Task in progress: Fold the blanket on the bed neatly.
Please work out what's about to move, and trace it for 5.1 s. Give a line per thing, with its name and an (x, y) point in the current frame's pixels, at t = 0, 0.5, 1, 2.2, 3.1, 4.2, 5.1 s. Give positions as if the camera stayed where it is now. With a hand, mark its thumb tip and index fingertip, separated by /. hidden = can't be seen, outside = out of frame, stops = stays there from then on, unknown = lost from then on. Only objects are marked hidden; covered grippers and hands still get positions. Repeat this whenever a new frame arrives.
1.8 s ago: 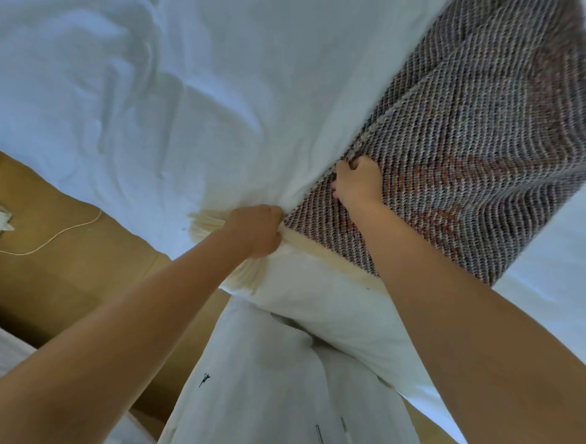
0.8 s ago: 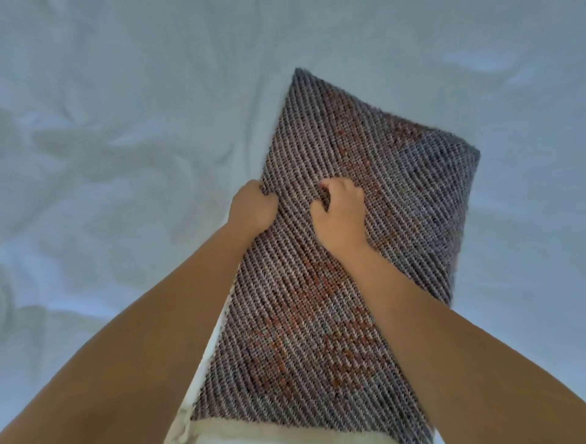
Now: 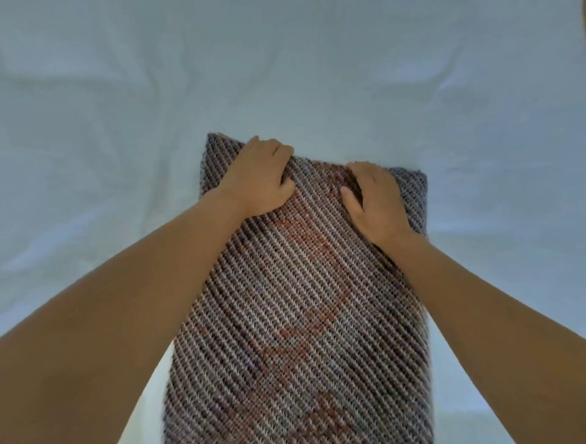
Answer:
grey and rust woven blanket: (307, 307) (309, 291) (310, 291) (312, 335) (302, 441) outside outside
left hand: (293, 173)/(291, 142) (310, 170)/(276, 167) (293, 183)/(259, 179) (276, 205)/(244, 194) outside (398, 436)/(356, 353) (276, 382)/(244, 332)
right hand: (342, 187)/(349, 166) (379, 170)/(413, 185) (348, 178)/(365, 188) (374, 206)/(392, 202) outside (404, 356)/(399, 354) (349, 379)/(357, 337)

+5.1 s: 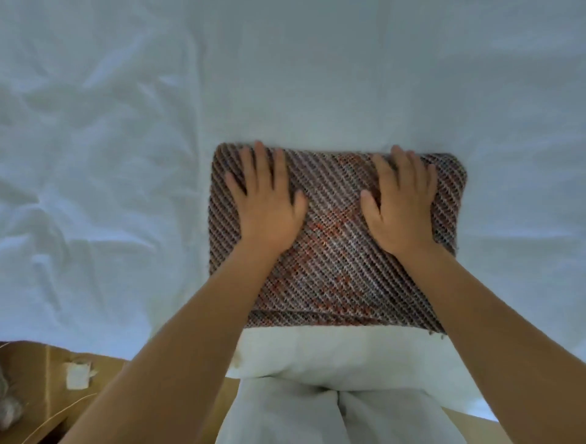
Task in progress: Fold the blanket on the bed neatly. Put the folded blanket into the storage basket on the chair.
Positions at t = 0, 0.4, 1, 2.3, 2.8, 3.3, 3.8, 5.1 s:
grey and rust woven blanket: (334, 238) (320, 235) (329, 233) (330, 250) (361, 298) outside outside outside
left hand: (302, 187)/(274, 144) (451, 195)/(416, 149) (396, 170)/(410, 182) (231, 245)/(215, 250) (300, 268)/(273, 244) outside/(555, 440) outside outside
right hand: (367, 187)/(379, 159) (432, 184)/(428, 173) (425, 172)/(417, 154) (401, 262)/(417, 261) (430, 339)/(430, 333) outside outside outside

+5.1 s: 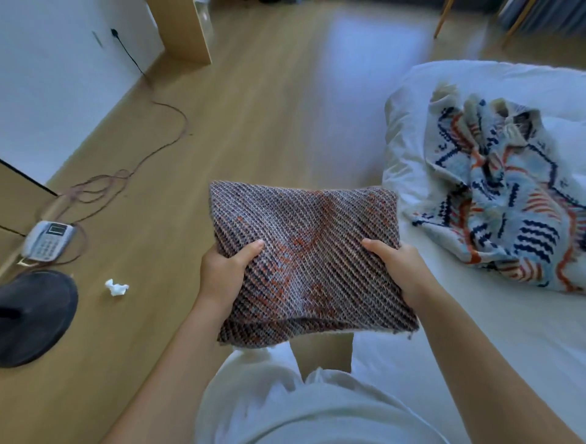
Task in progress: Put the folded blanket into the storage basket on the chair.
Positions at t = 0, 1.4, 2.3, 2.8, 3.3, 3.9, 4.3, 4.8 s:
grey and rust woven blanket: (311, 261) outside outside outside outside outside outside outside
left hand: (260, 242)/(253, 236) outside outside outside outside outside outside outside
right hand: (362, 239)/(362, 242) outside outside outside outside outside outside outside

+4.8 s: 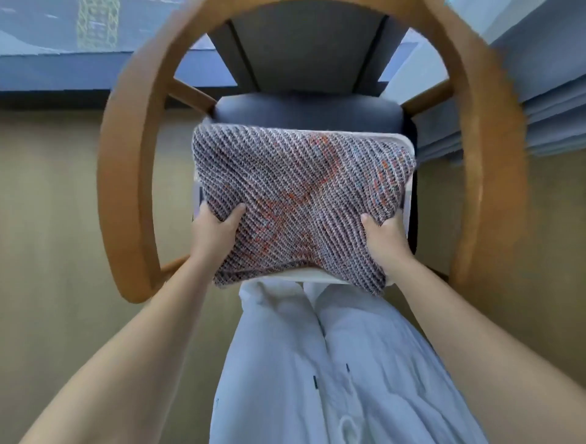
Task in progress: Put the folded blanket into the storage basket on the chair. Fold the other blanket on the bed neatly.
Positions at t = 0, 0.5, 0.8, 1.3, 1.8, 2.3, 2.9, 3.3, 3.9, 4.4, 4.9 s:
grey and rust woven blanket: (302, 203) (306, 199) (302, 200) (301, 201) (303, 217) (303, 217) hidden hidden hidden hidden hidden
left hand: (243, 202)/(224, 196) (259, 202)/(225, 160) (288, 240)/(254, 192) (282, 237)/(256, 190) (261, 379)/(269, 354) outside outside outside outside outside outside
right hand: (368, 212)/(385, 202) (343, 203)/(379, 163) (319, 246)/(347, 187) (328, 240)/(346, 197) (338, 416)/(354, 397) outside outside outside outside outside outside

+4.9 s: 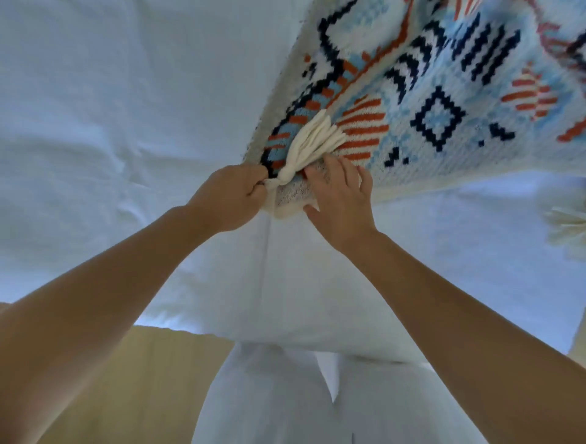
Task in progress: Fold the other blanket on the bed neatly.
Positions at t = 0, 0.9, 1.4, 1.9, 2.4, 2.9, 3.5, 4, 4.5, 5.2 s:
white geometric-patterned tasseled blanket: (440, 87) (193, 163) (281, 144) (330, 151) (368, 186) (386, 241) (410, 248) (436, 224) (432, 153) (442, 68)
left hand: (262, 180)/(255, 191) (82, 292)/(98, 275) (167, 273)/(165, 263) (421, 269)/(436, 237) (451, 319)/(456, 309) (456, 345)/(463, 326) (518, 362)/(506, 341) (555, 254)/(518, 245) (570, 213)/(541, 201) outside
right hand: (311, 211)/(311, 174) (135, 278)/(118, 254) (261, 276)/(263, 251) (509, 234)/(534, 212) (529, 292)/(540, 299) (539, 346)/(545, 359) (535, 334)/(540, 335) outside/(571, 236) (558, 133)/(574, 129) outside

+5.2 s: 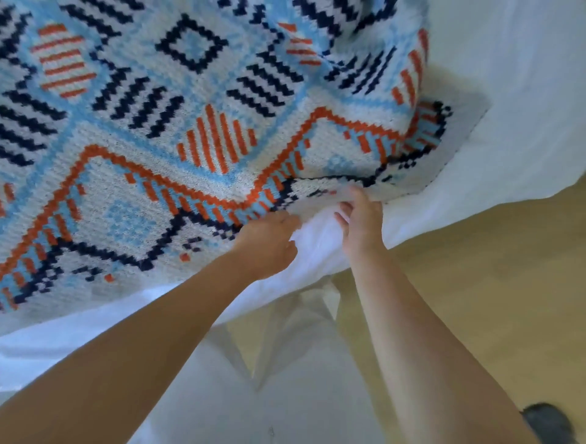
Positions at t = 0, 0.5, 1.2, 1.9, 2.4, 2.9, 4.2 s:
white geometric-patterned tasseled blanket: (192, 101) (243, 81) (312, 60) (415, 64) (413, 41) (255, 26) (202, 42)
left hand: (292, 235)/(298, 219) (375, 167)/(384, 131) (476, 95)/(445, 121) (506, 123)/(486, 120) (520, 60)/(507, 58) outside outside
right hand: (344, 189)/(350, 193) (459, 92)/(483, 117) (497, 109)/(505, 109) (545, 137)/(571, 136) (525, 85)/(515, 81) outside outside

